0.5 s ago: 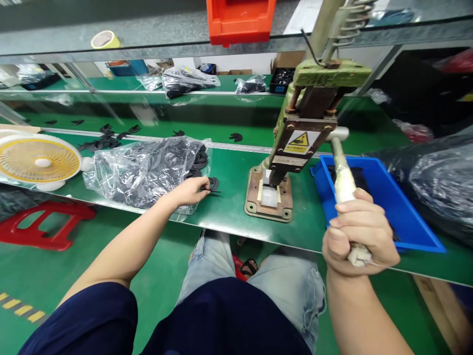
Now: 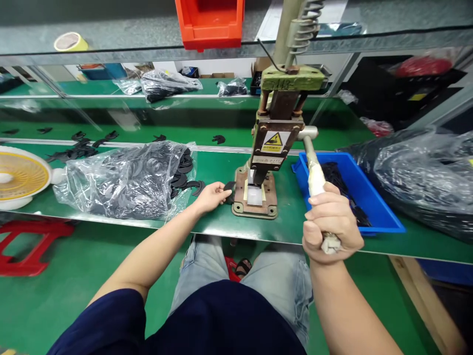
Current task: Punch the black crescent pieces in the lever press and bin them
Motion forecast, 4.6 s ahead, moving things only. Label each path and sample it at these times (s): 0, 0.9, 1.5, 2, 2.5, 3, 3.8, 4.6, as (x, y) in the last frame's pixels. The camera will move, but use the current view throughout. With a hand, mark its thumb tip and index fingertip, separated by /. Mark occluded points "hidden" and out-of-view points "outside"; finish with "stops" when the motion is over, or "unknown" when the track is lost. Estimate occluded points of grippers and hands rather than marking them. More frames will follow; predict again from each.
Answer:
tape-wrapped press lever: (316, 179) (317, 180) (316, 177) (314, 177) (315, 178) (315, 179) (315, 178) (401, 114)
black crescent piece: (230, 189) (249, 185) (251, 184) (251, 184) (251, 184) (251, 184) (251, 184) (250, 197)
black crescent piece: (197, 185) (197, 185) (197, 184) (200, 188) (207, 176) (243, 179) (245, 178) (237, 196)
left hand: (234, 191)/(227, 192) (256, 185)/(251, 184) (195, 185)/(199, 177) (199, 196)/(200, 187) (212, 176)/(205, 180) (250, 182)/(242, 183) (251, 182)/(242, 183) (247, 194)/(235, 197)
right hand: (306, 220)/(311, 227) (308, 220)/(313, 228) (306, 217)/(312, 225) (306, 216)/(311, 224) (306, 218)/(312, 226) (308, 220)/(312, 226) (309, 220)/(313, 227) (279, 198)/(284, 187)

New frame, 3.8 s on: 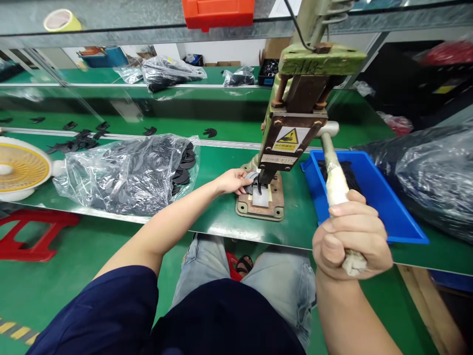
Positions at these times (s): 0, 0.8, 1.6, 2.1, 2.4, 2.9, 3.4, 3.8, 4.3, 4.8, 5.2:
tape-wrapped press lever: (337, 185) outside stops
black crescent piece: (259, 186) (257, 199) (259, 223) (262, 228) (271, 234) hidden hidden hidden hidden hidden hidden
black crescent piece: (251, 177) (238, 204) (241, 239) (252, 249) (261, 244) hidden hidden hidden hidden hidden hidden
thin black plastic strip: hidden hidden hidden hidden hidden hidden hidden hidden hidden (354, 201) (319, 230)
left hand: (257, 182)/(247, 182) (254, 197)/(240, 199) (257, 216)/(247, 211) (264, 228)/(249, 223) (264, 228)/(254, 227) (234, 215)/(230, 219) (236, 217)/(233, 221) (237, 219)/(233, 222) (239, 219)/(233, 222) (237, 219)/(232, 221) (261, 235)/(260, 227)
right hand: (328, 235)/(331, 242) (289, 204)/(296, 191) (263, 229)/(260, 223) (266, 240)/(263, 234) (281, 237)/(276, 228) (309, 155)/(312, 157) (334, 131)/(341, 129) (338, 201)/(344, 199) (327, 210)/(330, 207) (349, 196)/(351, 197) (321, 231)/(318, 223)

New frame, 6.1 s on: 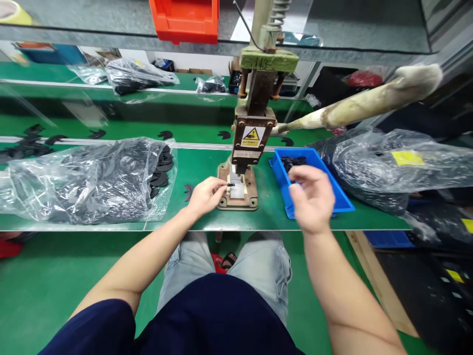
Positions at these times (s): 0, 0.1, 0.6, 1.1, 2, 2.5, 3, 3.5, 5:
tape-wrapped press lever: (344, 111) (344, 111) (293, 166) (287, 167) stops
black crescent piece: (188, 191) (188, 191) (188, 191) (186, 186) (208, 180) (226, 178) (232, 177) stops
left hand: (226, 189)/(228, 187) (225, 182)/(228, 180) (230, 182)/(236, 182) (189, 189)/(185, 180) (210, 185)/(202, 187) (231, 175)/(223, 175) (238, 178)/(232, 178) (207, 181)/(207, 180) (221, 177)/(215, 179)
right hand: (288, 188)/(293, 172) (335, 162)/(344, 127) (290, 189)/(295, 198) (279, 198)/(286, 204) stops

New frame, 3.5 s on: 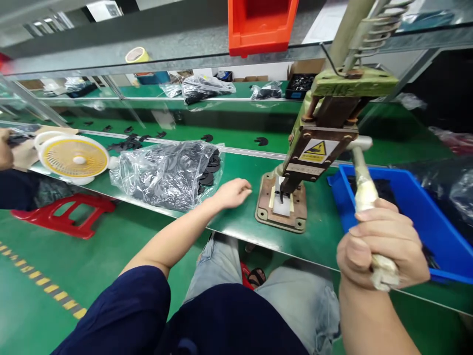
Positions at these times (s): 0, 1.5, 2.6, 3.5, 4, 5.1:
tape-wrapped press lever: (367, 195) (366, 197) (366, 197) outside stops
black crescent piece: (282, 193) (282, 193) (282, 193) (274, 201) (284, 229) (299, 242)
black crescent piece: hidden (262, 185) (273, 187) (263, 199) (270, 226) (287, 239)
left hand: (250, 192)/(250, 190) (265, 190)/(258, 190) (279, 193)/(271, 193) (270, 197)/(259, 200) (281, 226)/(271, 226) (295, 235)/(286, 235)
right hand: (352, 236)/(357, 246) (352, 237)/(360, 247) (353, 239)/(361, 248) (364, 192)/(395, 172) (279, 229)/(280, 226) (305, 246)/(303, 238)

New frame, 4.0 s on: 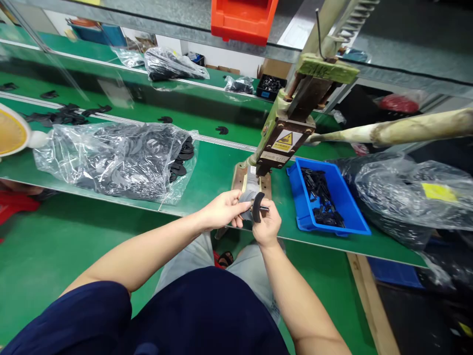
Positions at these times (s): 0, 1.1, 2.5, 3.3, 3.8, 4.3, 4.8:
black crescent piece: (257, 207) (268, 217) hidden hidden hidden hidden hidden
black crescent piece: (246, 205) (259, 215) hidden hidden hidden hidden hidden
thin black plastic strip: hidden hidden hidden (322, 206) (293, 219) (258, 217) (257, 217)
left hand: (256, 203)/(246, 206) (266, 211)/(257, 213) (231, 195)/(226, 198) (231, 194)/(225, 197) (262, 221)/(265, 210) (255, 222)/(259, 217) (250, 219)/(254, 214)
right hand: (252, 208)/(253, 206) (273, 219)/(271, 213) unknown

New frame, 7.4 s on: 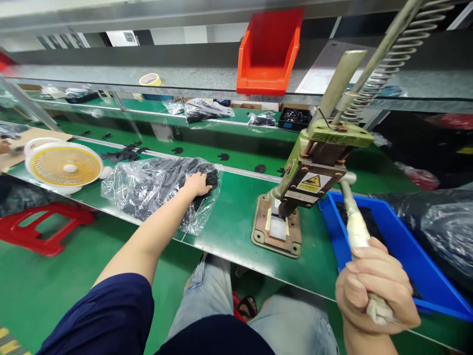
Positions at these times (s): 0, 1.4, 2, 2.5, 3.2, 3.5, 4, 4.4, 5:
black crescent piece: hidden (217, 197) (249, 209) (277, 216) (275, 218) stops
black crescent piece: hidden hidden hidden (204, 220) (204, 220) (204, 220) (205, 218) (236, 218) (267, 209)
left hand: (212, 187)/(208, 179) (219, 205)/(219, 202) (253, 207)/(245, 204) (279, 212)/(269, 214) (281, 217)/(275, 214) (269, 219)/(271, 221) (209, 223)/(204, 214) (234, 222)/(236, 215) (270, 211)/(262, 213)
right hand: (344, 270)/(351, 281) (345, 272)/(351, 278) (347, 274)/(351, 279) (351, 279)/(352, 282) (347, 274)/(352, 281) (338, 270)/(352, 275) (341, 268)/(352, 266) (342, 267)/(350, 267) (346, 267)/(352, 271)

